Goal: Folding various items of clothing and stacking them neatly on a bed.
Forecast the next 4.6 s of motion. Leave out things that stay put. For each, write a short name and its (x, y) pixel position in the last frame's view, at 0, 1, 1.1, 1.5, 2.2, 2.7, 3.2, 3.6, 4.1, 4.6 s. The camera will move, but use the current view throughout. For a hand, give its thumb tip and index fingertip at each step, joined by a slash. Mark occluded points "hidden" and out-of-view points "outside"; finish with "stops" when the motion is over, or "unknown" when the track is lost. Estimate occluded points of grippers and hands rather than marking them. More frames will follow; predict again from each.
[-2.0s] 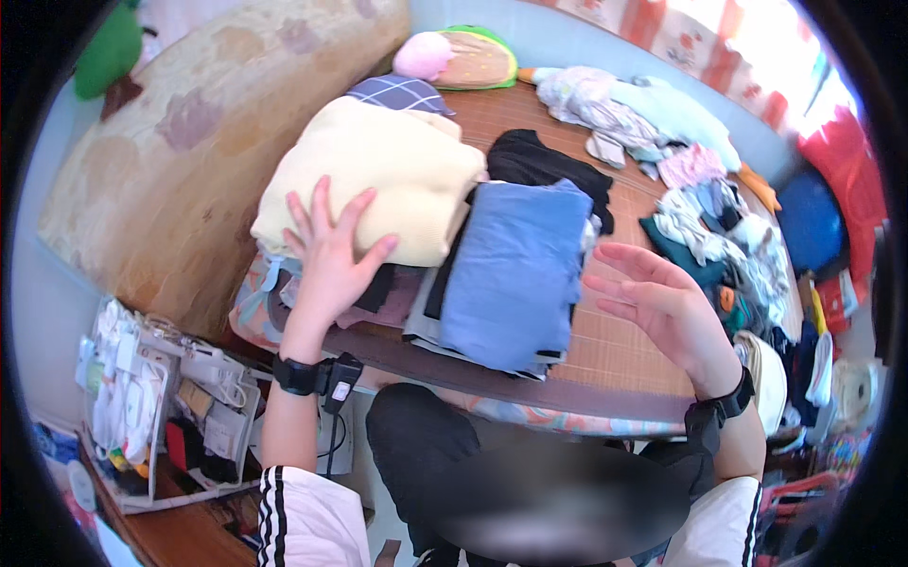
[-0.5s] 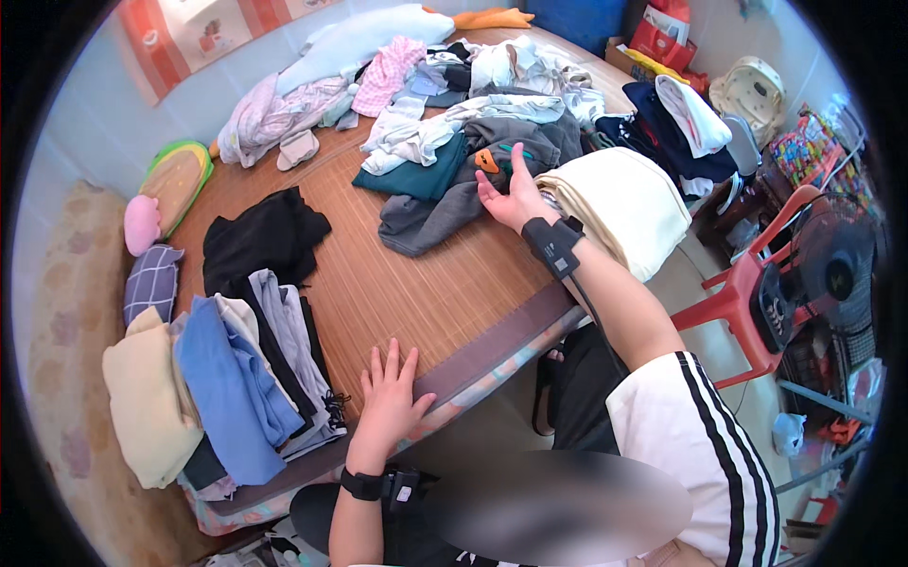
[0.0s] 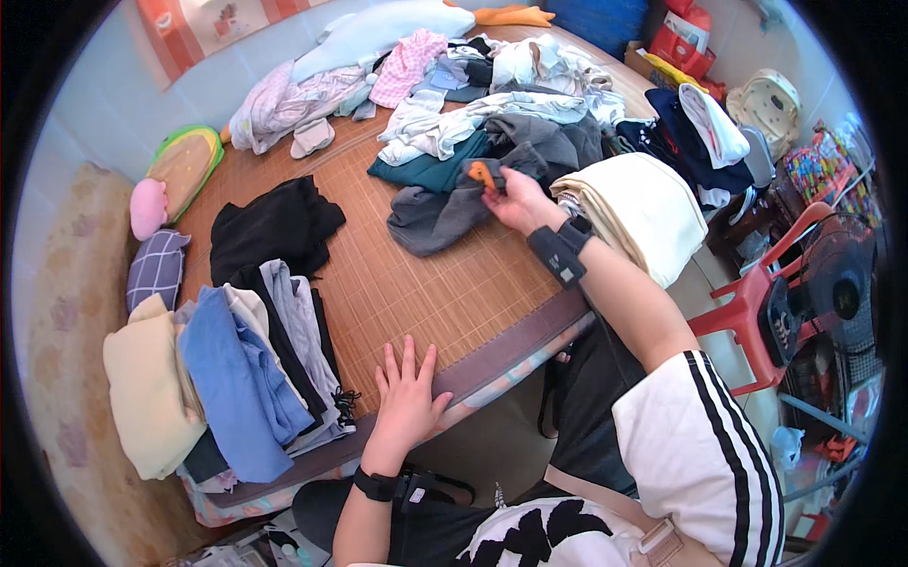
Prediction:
light grey T-shirt: (423, 129) (423, 129) (423, 129) (427, 128) (365, 288) (416, 287) (457, 332) (441, 283) (428, 292) (400, 291)
dark grey garment with orange and green patches: (468, 196) (489, 207) stops
left hand: (447, 397)/(430, 349) (480, 413)/(473, 336) unknown
right hand: (499, 168)/(491, 172) (449, 155)/(451, 147) (454, 145)/(452, 144) (451, 144)/(448, 147) (470, 346)/(464, 347) (522, 347)/(526, 324) (494, 329)/(496, 340) (442, 233)/(418, 201) (429, 268)/(417, 243) (512, 133)/(508, 116)

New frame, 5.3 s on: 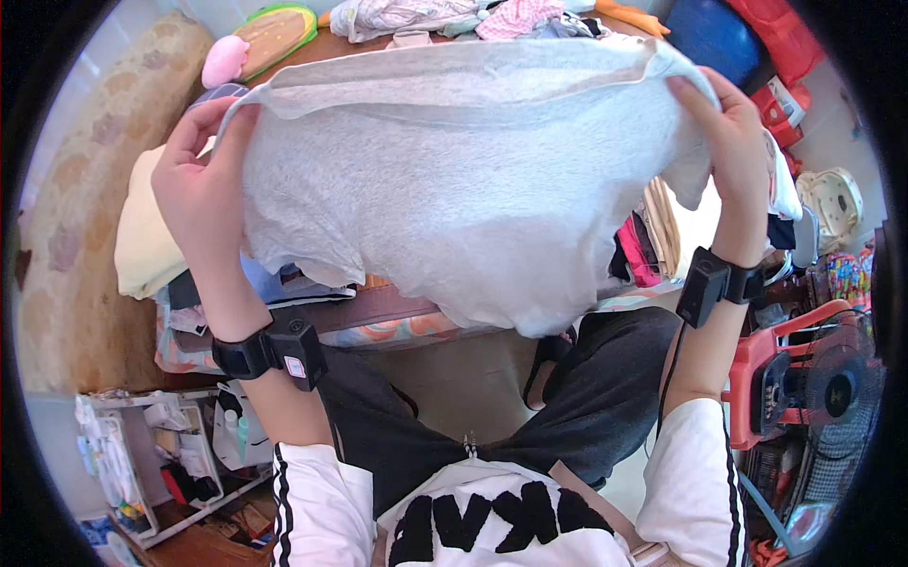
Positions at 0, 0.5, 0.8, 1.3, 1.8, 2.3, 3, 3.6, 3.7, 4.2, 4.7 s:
light grey T-shirt: (468, 177) (454, 197) (460, 192) (495, 230) (483, 239) (495, 207) (534, 191) (567, 209) (574, 206) (581, 186) (563, 132)
left hand: (244, 103)/(236, 99) (282, 150)/(311, 146) (306, 139)/(329, 109) (469, 174)/(469, 105) (458, 161)/(463, 109) (472, 152)/(482, 129) (496, 226)/(499, 204) (392, 137)/(468, 137) (462, 171)/(531, 193) (508, 202)/(523, 179) (500, 158)/(496, 109)
right hand: (673, 84)/(665, 74) (663, 112)/(654, 94) (658, 125)/(643, 117) (492, 166)/(488, 109) (490, 162)/(481, 87) (507, 142)/(499, 139) (595, 73)/(574, 76) (678, 60)/(640, 53) (670, 63)/(629, 53) (703, 70)/(673, 73) unknown

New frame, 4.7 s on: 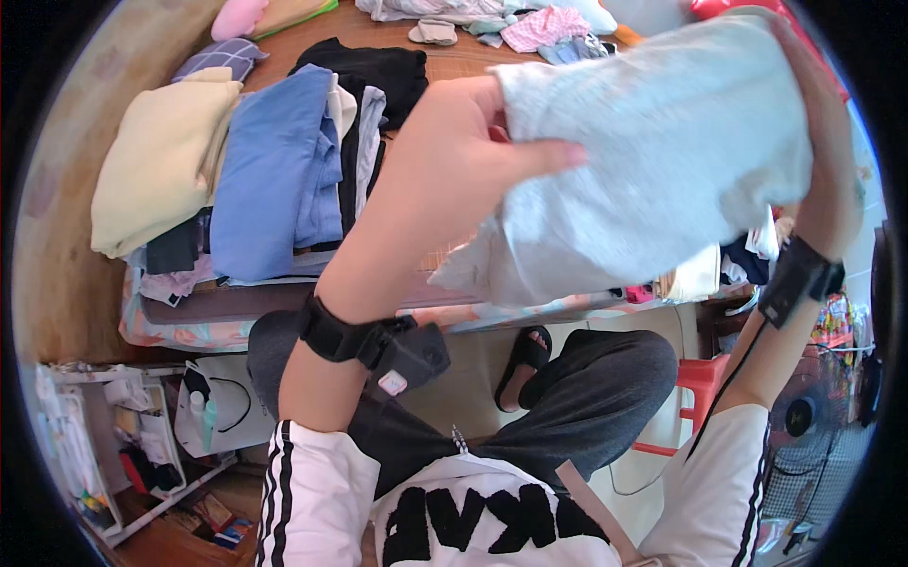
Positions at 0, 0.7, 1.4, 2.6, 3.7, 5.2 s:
light grey T-shirt: (631, 163) (502, 257) (477, 242) (474, 282) (477, 260) (481, 277)
left hand: (574, 172)/(567, 126) (458, 289)/(459, 276) (469, 332)/(467, 295) (442, 361)/(439, 362) (469, 350)/(460, 356) (460, 353)/(459, 356)
right hand: (778, 17)/(748, 8) (613, 265)/(603, 263) (514, 153)/(509, 122) (468, 256)/(462, 216) (491, 325)/(467, 286) (502, 218)/(506, 200)

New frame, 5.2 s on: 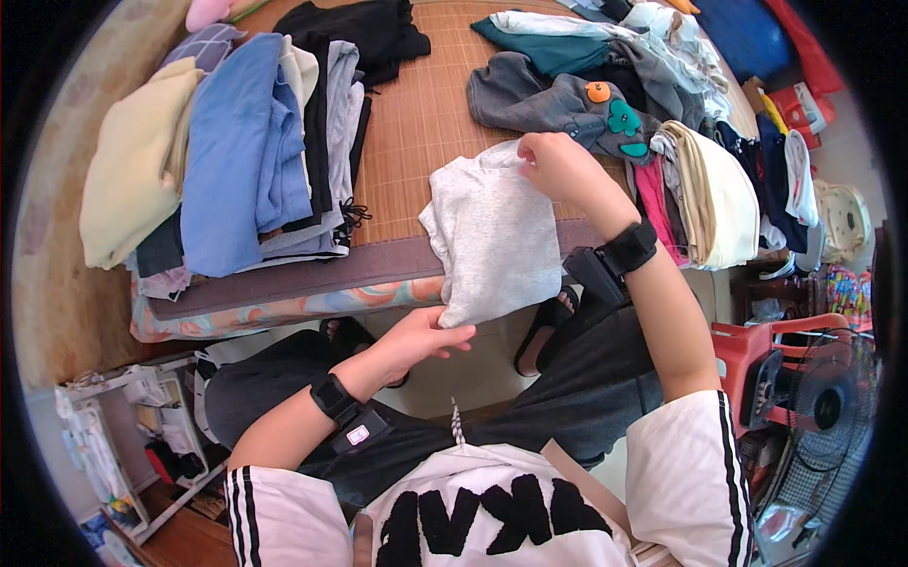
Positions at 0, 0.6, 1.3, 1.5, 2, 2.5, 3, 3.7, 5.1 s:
light grey T-shirt: (497, 237) (493, 238) (483, 221) (487, 186) (518, 124) (519, 202) (500, 85) (482, 150) (484, 203)
left hand: (472, 326)/(475, 326) (469, 321)/(467, 327) (449, 241)/(483, 237) (426, 169)/(445, 164) (373, 24)/(411, 32) (447, 78)/(448, 66) (419, 69)/(414, 43) (399, 92)/(406, 90) (444, 300)/(463, 237)
right hand: (521, 169)/(524, 148) (532, 178)/(555, 172) (531, 292)/(517, 222) (571, 203)/(559, 175) (604, 103)/(616, 76) (603, 129)/(599, 109) (613, 88)/(616, 69) (546, 91)/(552, 84) (553, 276)/(534, 241)

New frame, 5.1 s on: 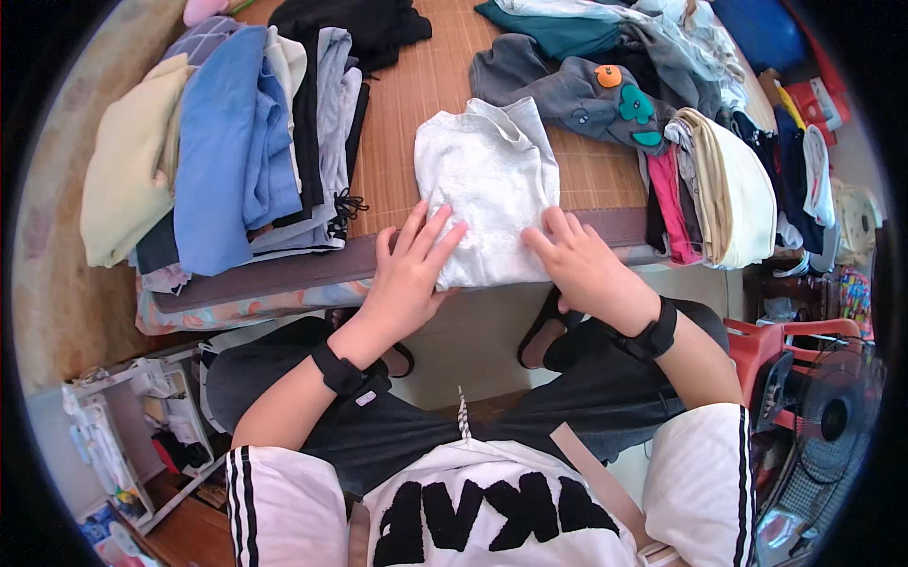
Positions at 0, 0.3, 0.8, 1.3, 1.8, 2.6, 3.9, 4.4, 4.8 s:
light grey T-shirt: (487, 191) (485, 198) (485, 200) (475, 200) (483, 215) (453, 194) (199, 135) (213, 125) (213, 125)
left hand: (445, 292)/(463, 228) (430, 252)/(436, 228) (398, 172)/(402, 168) (477, 247)/(474, 189) (433, 225)/(414, 262) (426, 190)/(445, 161) (173, 119)/(141, 100) (255, 107)/(213, 81) (272, 127)/(248, 61)
right hand: (559, 269)/(538, 232) (552, 252)/(549, 234) (534, 167)/(526, 173) (494, 248)/(478, 184) (501, 217)/(524, 173) (479, 186)/(458, 184) (457, 177)/(440, 193) (458, 182)/(449, 201) (481, 167)/(470, 181)

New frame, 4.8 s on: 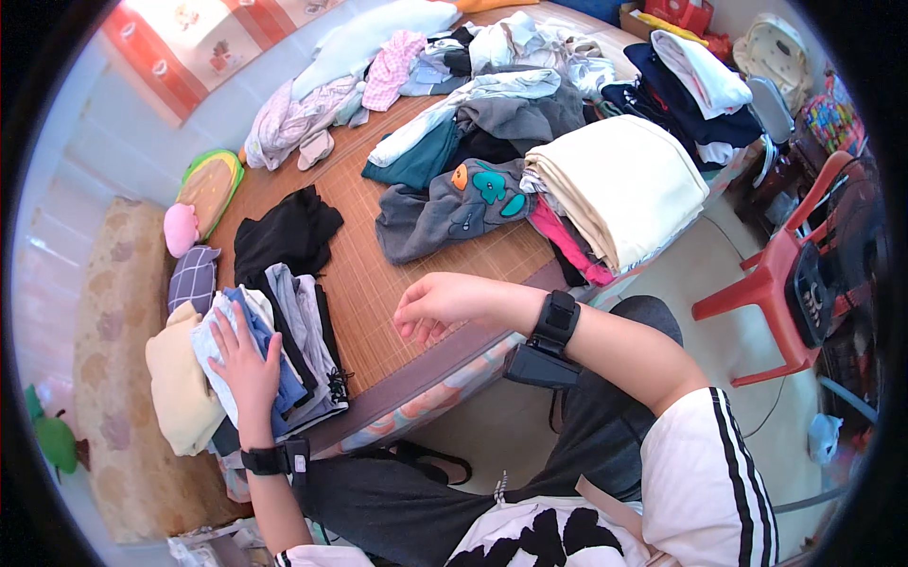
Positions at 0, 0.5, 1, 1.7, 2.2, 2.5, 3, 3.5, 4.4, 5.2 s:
dark teal leggings: (420, 156) (420, 156) (420, 156) (387, 143) (411, 324) (412, 322) (407, 324) (412, 294) (392, 319) (350, 475)
left hand: (272, 340)/(234, 304) (400, 347)/(374, 292) (479, 391)/(469, 318) (491, 387)/(489, 312) (362, 310)/(385, 296) (360, 310)/(376, 297) (368, 322)/(369, 299) (373, 332)/(361, 309) (312, 317)/(314, 317) (242, 418)/(268, 402)
right hand: (397, 320)/(400, 330) (428, 221)/(424, 226) (449, 135)/(455, 145) (386, 121)/(395, 119) (459, 350)/(455, 341) (419, 321)/(417, 305) (398, 332)/(403, 277) (468, 208)/(443, 189) (392, 284)/(390, 272) (287, 436)/(313, 423)

